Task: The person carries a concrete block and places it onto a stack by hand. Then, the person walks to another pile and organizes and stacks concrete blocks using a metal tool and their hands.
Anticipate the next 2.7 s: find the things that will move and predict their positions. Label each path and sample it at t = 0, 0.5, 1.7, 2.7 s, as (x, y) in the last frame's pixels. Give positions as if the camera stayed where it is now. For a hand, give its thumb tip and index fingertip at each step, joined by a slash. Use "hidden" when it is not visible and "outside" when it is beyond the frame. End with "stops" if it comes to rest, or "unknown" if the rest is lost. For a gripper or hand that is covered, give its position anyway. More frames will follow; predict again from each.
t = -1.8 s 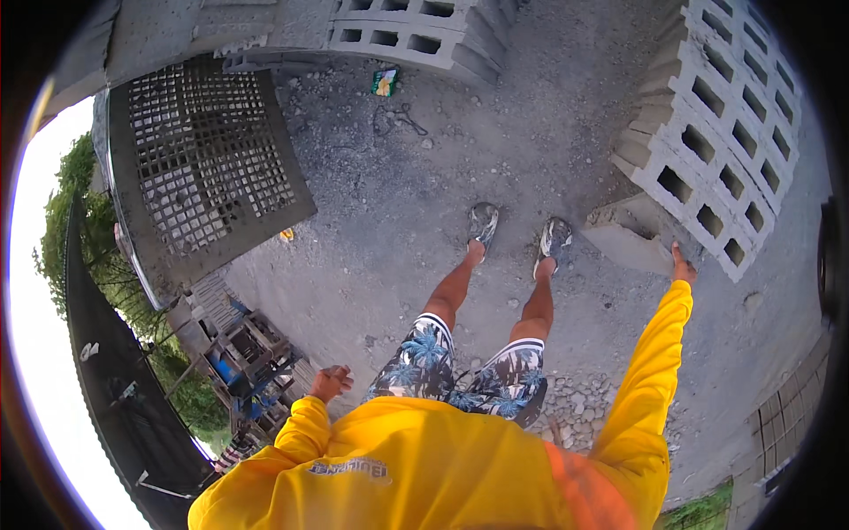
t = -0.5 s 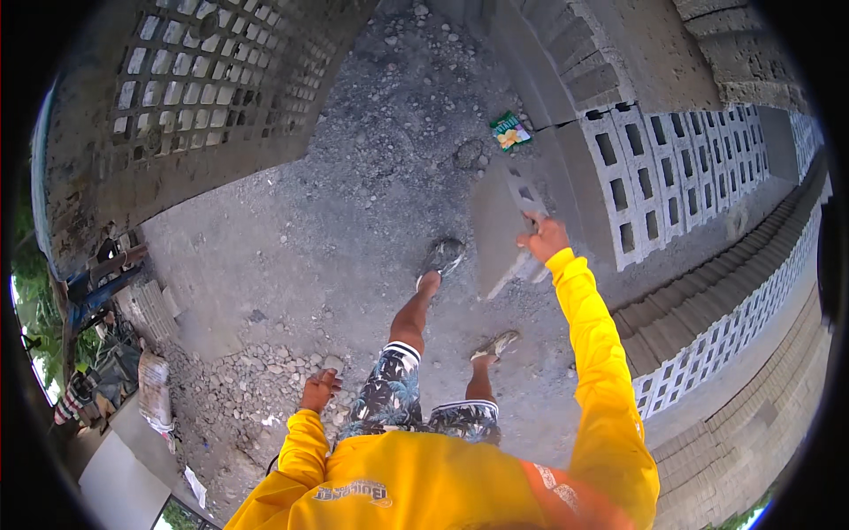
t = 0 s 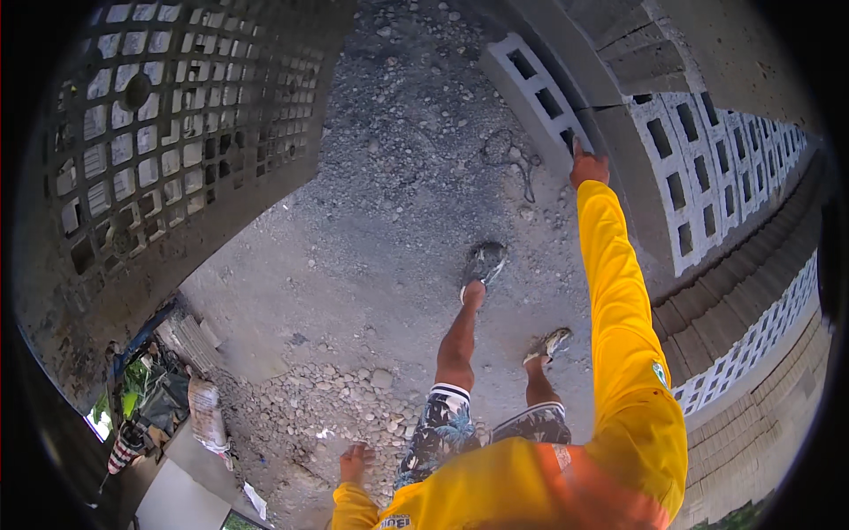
gray three-hole concrete block: (537, 103) (571, 117) hidden hidden
left hand: (360, 442)/(367, 443) (430, 349)/(435, 346) (737, 219)/(725, 226) unknown
right hand: (578, 169)/(578, 146) (590, 375)/(596, 368) (709, 368)/(703, 366) unknown

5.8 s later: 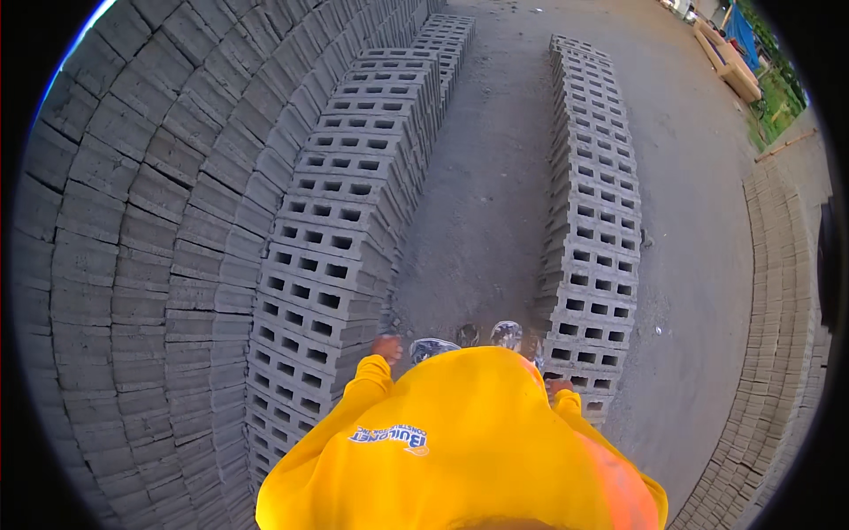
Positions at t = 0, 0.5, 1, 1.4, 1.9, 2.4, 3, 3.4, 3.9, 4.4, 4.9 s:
ladder-shaped metal tool: hidden (580, 60) (580, 60) (580, 60) (580, 60) (580, 60) (558, 42) (510, 37) (515, 38) (519, 54) (539, 65)
left hand: (398, 336)/(401, 342) (447, 187)/(447, 196) (434, 133)/(433, 138) (452, 44)/(454, 50) (471, 20)/(469, 25) outside/(487, 1) (539, 5)/(536, 7) (546, 26)/(545, 27) (547, 45)/(556, 49) stops
right hand: (547, 378)/(542, 384) (571, 232)/(567, 237) (537, 93)/(539, 99) (549, 101)/(552, 106) (543, 65)/(545, 71) (550, 67)/(557, 77) (549, 45)/(548, 49) (507, 35)/(506, 35) (520, 38)/(522, 40) (529, 50)/(529, 51) (541, 56)/(541, 55)

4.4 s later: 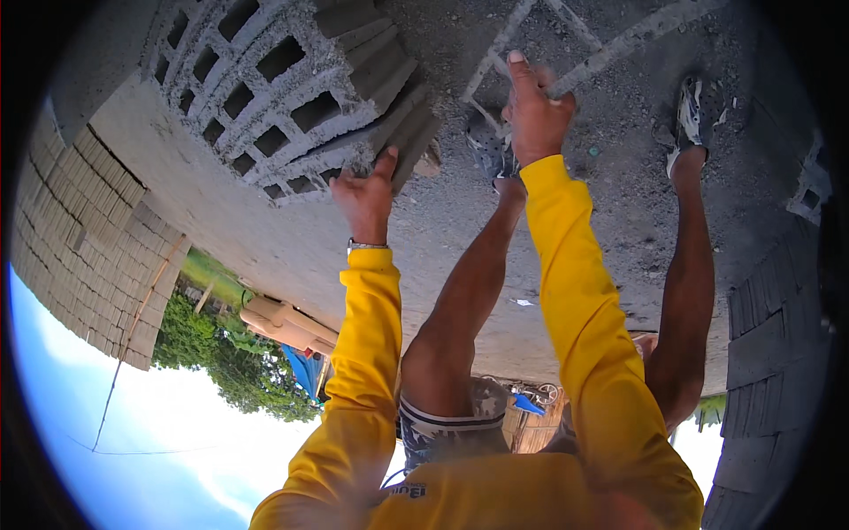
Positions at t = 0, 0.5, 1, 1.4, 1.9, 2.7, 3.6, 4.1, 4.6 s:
ladder-shaped metal tool: (570, 24) (452, 30) (477, 8) (436, 25) (672, 67) outside outside outside outside
left hand: (391, 144)/(371, 153) (389, 161)/(372, 168) (393, 167)/(377, 171) (393, 168)/(376, 173) (399, 140)/(362, 154) (369, 103)/(348, 127) (366, 116)/(338, 126) (356, 120)/(338, 129) (383, 110)/(355, 123)
right hand: (516, 57)/(523, 73) (449, 66)/(456, 79) (453, 48)/(453, 62) (433, 58)/(436, 69) (615, 87)/(616, 101) (579, 18)/(565, 39) outside outside (462, 3)/(461, 18)

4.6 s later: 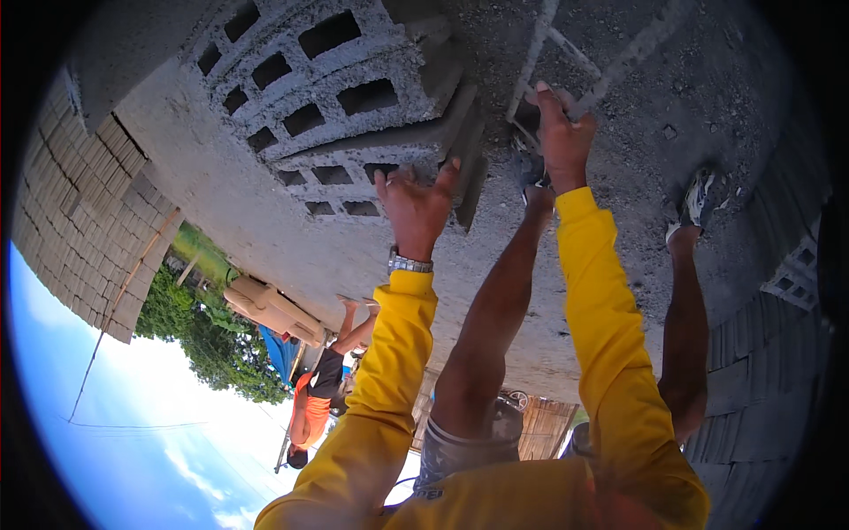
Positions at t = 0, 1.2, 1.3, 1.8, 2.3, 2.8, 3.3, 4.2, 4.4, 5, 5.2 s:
ladder-shaped metal tool: (574, 54) outside outside (108, 219) (116, 235) (129, 180) (130, 156) (174, 118) (111, 182) (111, 158) (181, 112)
gray three-hole concrete block: (304, 119) (312, 123) (314, 119) (325, 112) (328, 111) (333, 102) (337, 104) (328, 101) (327, 112) stops
left hand: (453, 169)/(421, 171) (452, 85)/(422, 101) (464, 84)/(434, 93) (462, 77)/(449, 83) (458, 81)/(453, 83) (460, 72)/(460, 71) (470, 84)/(464, 82) (457, 71)/(460, 71) (457, 82)/(456, 82) (458, 85)/(451, 87) (453, 81)/(448, 82)
right hand: (544, 88)/(537, 97) (548, 22)/(533, 43) (446, 28)/(451, 57) (90, 241)/(114, 205) (86, 261)/(115, 236) (133, 182)/(157, 177) (147, 154)/(178, 153) (222, 133)/(261, 125) (152, 170)/(198, 163) (167, 150)/(212, 143) (221, 126)/(267, 124)

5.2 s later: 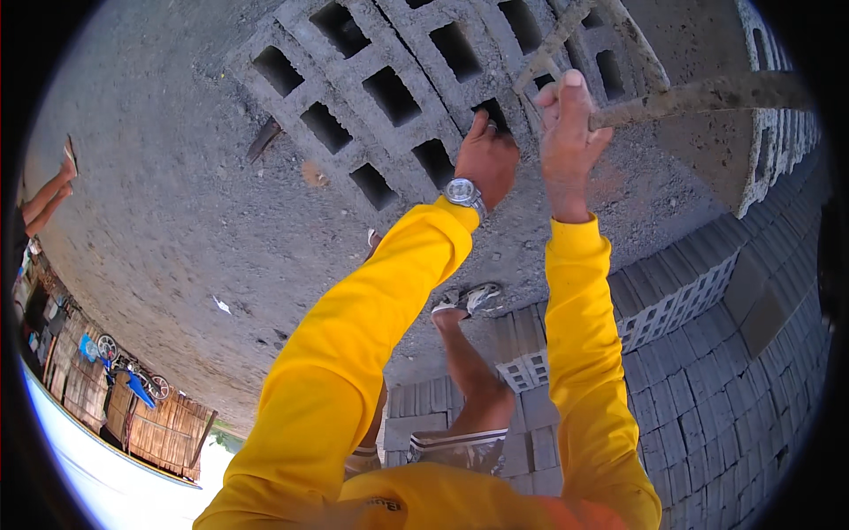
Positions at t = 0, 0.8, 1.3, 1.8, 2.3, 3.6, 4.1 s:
ladder-shaped metal tool: (639, 46) (649, 130) (640, 144) (774, 127) outside hidden hidden
gray three-hole concrete block: (455, 52) (470, 47) (464, 41) (462, 50) (486, 61) (475, 61) (469, 54)
left hand: (504, 157)/(495, 149) (510, 150)/(504, 146) (507, 150)/(503, 148) (502, 154)/(499, 151) (514, 157)/(511, 153) (504, 159)/(499, 156) (502, 156)/(497, 151)
right hand: (605, 80)/(568, 102) (592, 149)/(566, 162) (586, 156)/(563, 168) (676, 114)/(616, 111) outside unknown

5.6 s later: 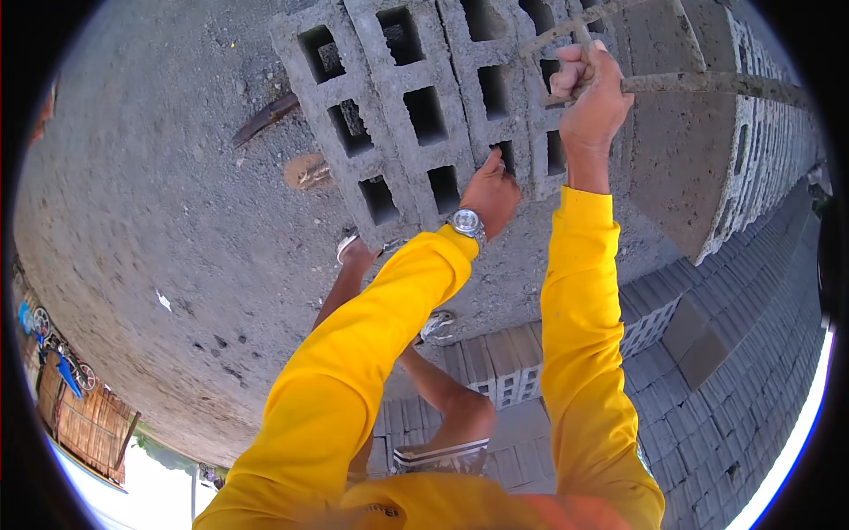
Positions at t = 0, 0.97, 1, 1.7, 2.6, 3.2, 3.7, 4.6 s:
ladder-shaped metal tool: (687, 37) (684, 57) (690, 66) (601, 332) (553, 242) (550, 276) (585, 274) (574, 228)
gray three-hole concrete block: (494, 91) (496, 90) (500, 91) (471, 79) (530, 131) (528, 122) stops
gray three-hole concrete block: (550, 78) (550, 78) (550, 78) (550, 78) (550, 78) (550, 78) (546, 81) (577, 101)
left hand: (503, 193)/(498, 189) (506, 194)/(501, 192) (505, 192)/(500, 190) (490, 188)/(481, 176) (485, 184)/(479, 172) (543, 194)/(534, 155) (522, 164)/(507, 132) (538, 181)/(533, 169)
right hand: (603, 46)/(568, 59) (657, 80)/(608, 86) (639, 74)/(595, 83) (567, 314)/(544, 319) (544, 227)/(529, 217) (533, 267)/(519, 261) (574, 261)/(563, 254) (566, 210)/(555, 203)

